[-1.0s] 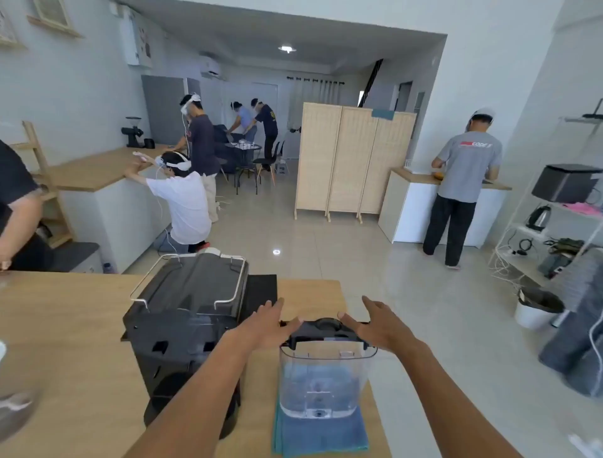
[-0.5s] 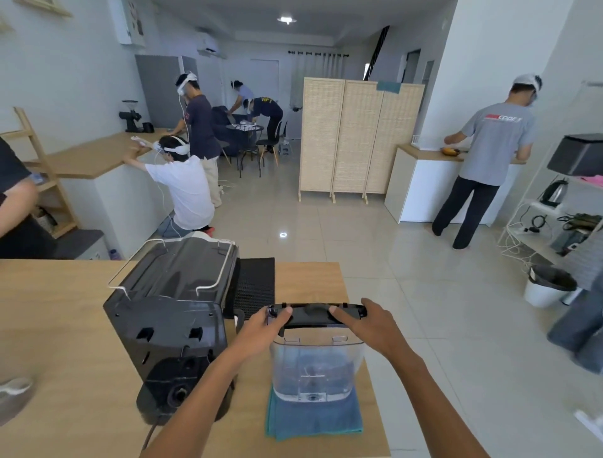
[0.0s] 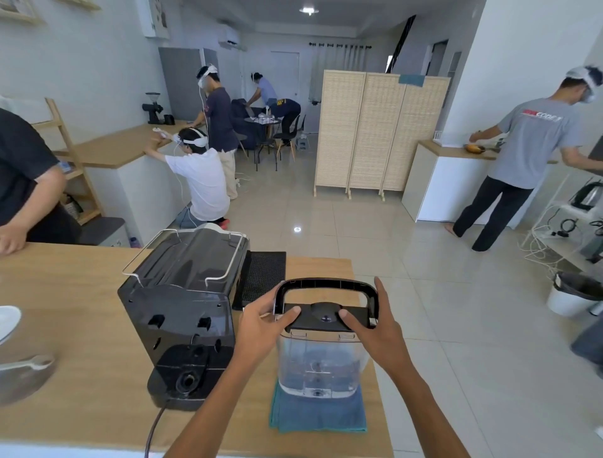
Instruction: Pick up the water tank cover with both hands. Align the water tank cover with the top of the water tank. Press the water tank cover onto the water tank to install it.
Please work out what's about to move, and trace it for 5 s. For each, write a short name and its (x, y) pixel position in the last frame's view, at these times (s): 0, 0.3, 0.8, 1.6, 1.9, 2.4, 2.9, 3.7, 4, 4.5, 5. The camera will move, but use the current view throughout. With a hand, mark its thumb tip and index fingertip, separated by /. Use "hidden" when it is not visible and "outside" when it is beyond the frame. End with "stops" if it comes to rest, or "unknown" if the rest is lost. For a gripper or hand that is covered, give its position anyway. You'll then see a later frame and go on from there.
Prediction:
black water tank cover: (326, 310) (326, 308) (321, 306) (327, 317) (328, 318) (328, 320) (284, 311) (159, 305) (161, 303) (157, 300) (161, 308)
clear plastic water tank: (321, 362) (321, 362) (321, 362) (321, 364) (323, 366) (324, 366) (283, 365) (166, 363) (167, 359) (164, 354) (167, 360)
left hand: (297, 312)/(288, 285) (301, 311)/(281, 288) (283, 287)/(279, 281) (293, 315)/(275, 288) (304, 322)/(278, 289) (311, 348)/(280, 296) (261, 354)/(230, 289) (139, 341)/(101, 280) (138, 336)/(101, 279) (132, 332)/(105, 275) (129, 332)/(111, 284)
right hand: (343, 311)/(376, 278) (351, 304)/(377, 278) (354, 292)/(377, 279) (355, 332)/(379, 299) (356, 335)/(380, 301) (342, 349)/(370, 306) (305, 350)/(341, 290) (167, 341)/(221, 286) (177, 338)/(222, 286) (169, 334)/(222, 285) (179, 342)/(223, 293)

